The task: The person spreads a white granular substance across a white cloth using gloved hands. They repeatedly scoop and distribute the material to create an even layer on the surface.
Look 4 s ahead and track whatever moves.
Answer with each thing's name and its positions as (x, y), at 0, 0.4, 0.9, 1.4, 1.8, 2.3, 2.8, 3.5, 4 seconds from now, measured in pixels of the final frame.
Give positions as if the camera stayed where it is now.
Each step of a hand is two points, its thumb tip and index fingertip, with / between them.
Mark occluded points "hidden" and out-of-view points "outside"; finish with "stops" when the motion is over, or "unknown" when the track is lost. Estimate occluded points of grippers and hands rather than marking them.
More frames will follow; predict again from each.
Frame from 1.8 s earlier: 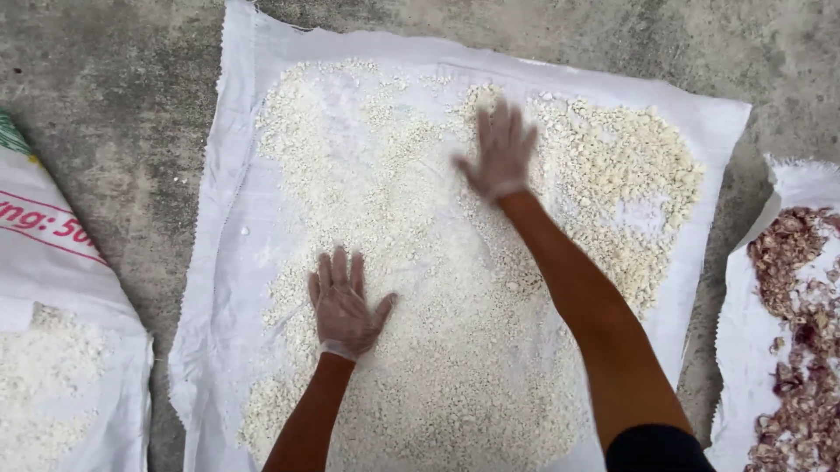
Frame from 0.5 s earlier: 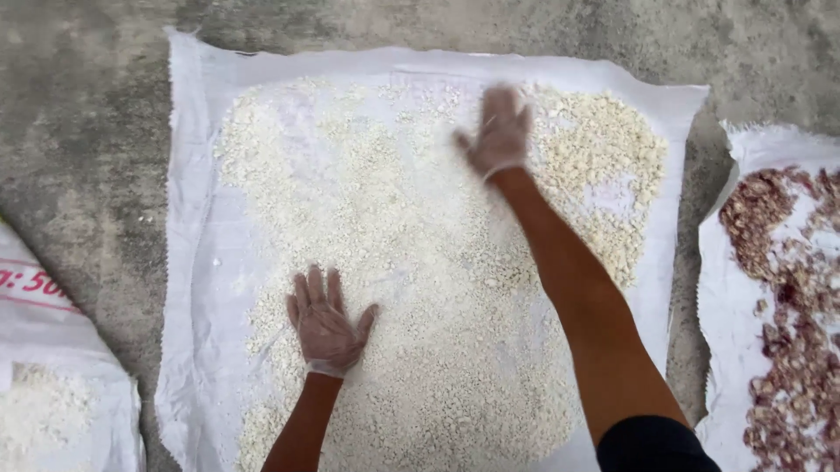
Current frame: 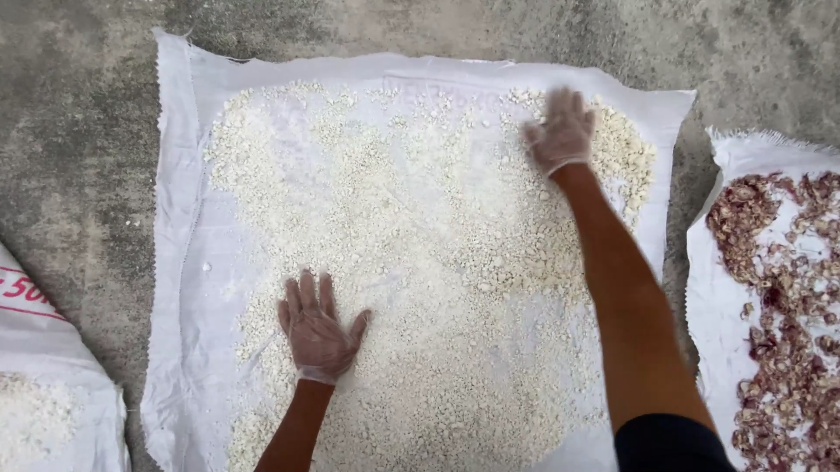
right hand: (522, 122)/(557, 88) (450, 270)/(474, 215) (448, 285)/(439, 265) (507, 251)/(527, 215) (471, 276)/(483, 240) (480, 303)/(492, 297) (492, 301)/(489, 297) (554, 177)/(568, 145) (521, 226)/(536, 236)

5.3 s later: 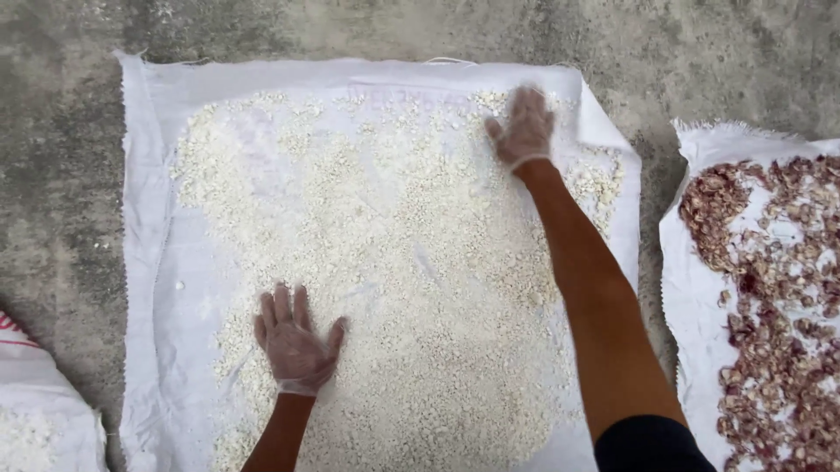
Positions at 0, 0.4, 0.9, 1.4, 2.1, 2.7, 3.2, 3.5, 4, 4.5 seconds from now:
right hand: (487, 117)/(521, 84) (446, 223)/(457, 181) (522, 215)/(556, 171) (492, 197)/(527, 150) (503, 240)/(539, 198) (451, 271)/(487, 210) (442, 316)/(465, 253) (421, 310)/(430, 240) (376, 313)/(380, 242) (416, 300)/(433, 242)

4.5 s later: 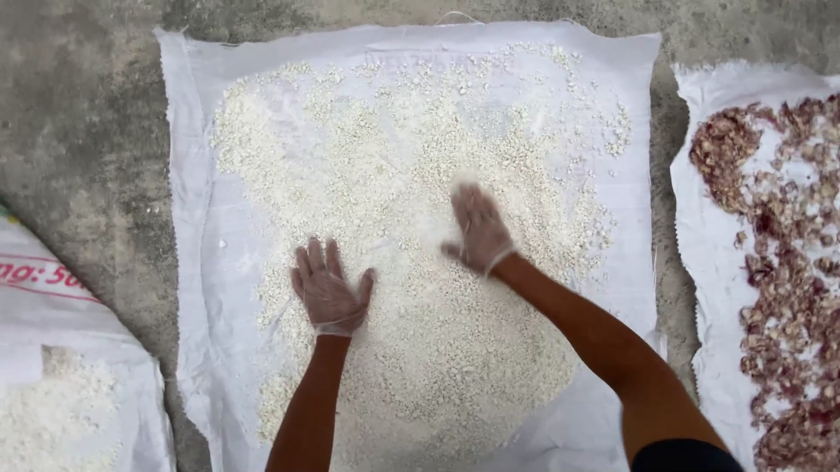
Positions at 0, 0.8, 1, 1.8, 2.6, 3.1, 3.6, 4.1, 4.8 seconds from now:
white granular substance: (412, 245) (405, 238) (409, 244) (410, 262) (400, 262) (402, 268) (402, 279) (401, 268) (405, 284)
left hand: (372, 272)/(329, 244) (373, 274)/(327, 244) (374, 273)/(330, 244) (484, 398)/(472, 350) (406, 360)/(419, 355) (448, 404)/(447, 401) (444, 387)/(440, 369) (475, 293)/(472, 293) (356, 436)/(357, 423)
right hand: (434, 252)/(448, 197) (546, 244)/(575, 196) (515, 216)/(550, 174) (475, 345)/(484, 288) (477, 329)/(475, 323) (494, 325)/(500, 288) (521, 309)/(516, 299) (560, 331)/(557, 319) (530, 305)/(532, 299)

